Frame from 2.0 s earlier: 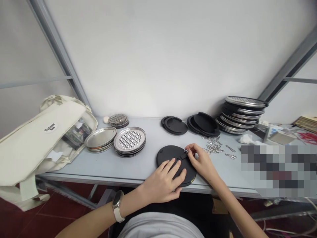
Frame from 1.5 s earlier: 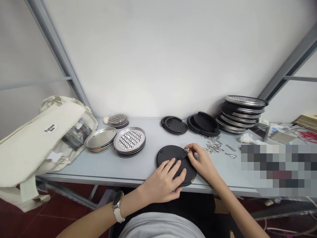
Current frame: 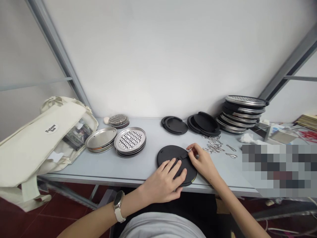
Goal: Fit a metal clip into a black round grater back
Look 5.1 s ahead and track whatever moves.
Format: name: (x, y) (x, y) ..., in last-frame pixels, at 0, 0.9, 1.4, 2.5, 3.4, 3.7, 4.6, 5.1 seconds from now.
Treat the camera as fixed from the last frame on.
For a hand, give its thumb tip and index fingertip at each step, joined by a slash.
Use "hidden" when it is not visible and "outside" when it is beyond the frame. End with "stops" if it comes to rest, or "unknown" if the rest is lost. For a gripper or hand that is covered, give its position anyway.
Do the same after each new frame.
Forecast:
left hand: (181, 187)/(186, 171) (181, 187)/(186, 171) (181, 188)/(186, 172) (182, 189)/(186, 173) (179, 187)/(184, 174) (175, 182)/(182, 173) (180, 187)/(183, 174) (180, 187)/(183, 173)

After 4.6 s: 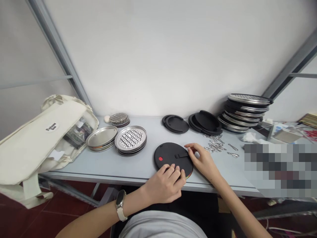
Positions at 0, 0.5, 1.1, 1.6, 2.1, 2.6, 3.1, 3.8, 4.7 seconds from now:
right hand: (189, 148)/(185, 148) (189, 149)/(186, 150) (187, 148)/(188, 152) (187, 146)/(190, 150) (186, 148)/(189, 151) (188, 147)/(187, 149) (188, 148)/(186, 150) (186, 148)/(190, 155) (189, 147)/(189, 146)

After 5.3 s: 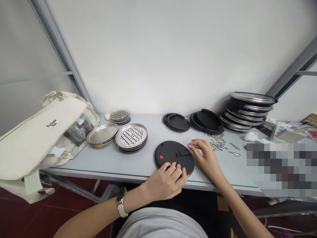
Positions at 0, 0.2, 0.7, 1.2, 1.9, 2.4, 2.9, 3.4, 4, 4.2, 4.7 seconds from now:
left hand: (182, 184)/(184, 171) (182, 184)/(185, 171) (181, 184)/(184, 171) (182, 184)/(185, 171) (181, 181)/(185, 171) (180, 176)/(185, 168) (184, 178)/(186, 168) stops
right hand: (191, 145)/(189, 146) (190, 146)/(189, 148) (188, 146)/(188, 150) (188, 146)/(189, 150) (188, 147)/(193, 154) (189, 148)/(187, 149) (188, 148)/(185, 149) (187, 148)/(186, 150) stops

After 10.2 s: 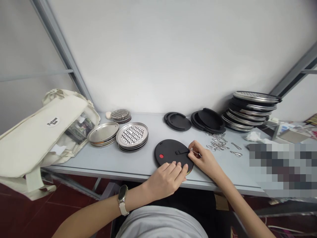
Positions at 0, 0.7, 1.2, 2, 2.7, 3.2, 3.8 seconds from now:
small metal clip: (194, 152) (191, 145) (189, 146) (188, 146) (190, 147) stops
right hand: (190, 152)/(190, 151) (192, 145)/(192, 148) (190, 147)/(189, 147) (190, 147)/(187, 148) (189, 149)/(187, 147) stops

